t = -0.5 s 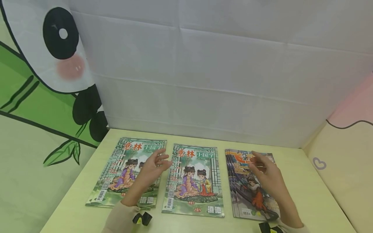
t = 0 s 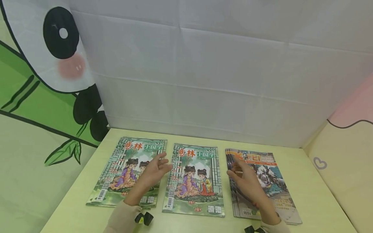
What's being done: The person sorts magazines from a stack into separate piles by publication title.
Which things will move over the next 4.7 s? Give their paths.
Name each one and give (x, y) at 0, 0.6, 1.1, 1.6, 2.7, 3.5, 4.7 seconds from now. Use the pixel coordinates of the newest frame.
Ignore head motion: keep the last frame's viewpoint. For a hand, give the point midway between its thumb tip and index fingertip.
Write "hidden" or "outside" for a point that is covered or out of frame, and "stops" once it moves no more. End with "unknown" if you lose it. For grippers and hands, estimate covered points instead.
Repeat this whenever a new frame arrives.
green magazine with two girls on the cover: (195, 177) (195, 177) (195, 177) (195, 179) (196, 180) (196, 179) (173, 169)
left hand: (164, 159) (168, 163) (169, 164) (169, 164) (168, 172) (167, 172) (147, 158)
right hand: (225, 163) (215, 171) (215, 172) (213, 174) (214, 172) (214, 172) (194, 164)

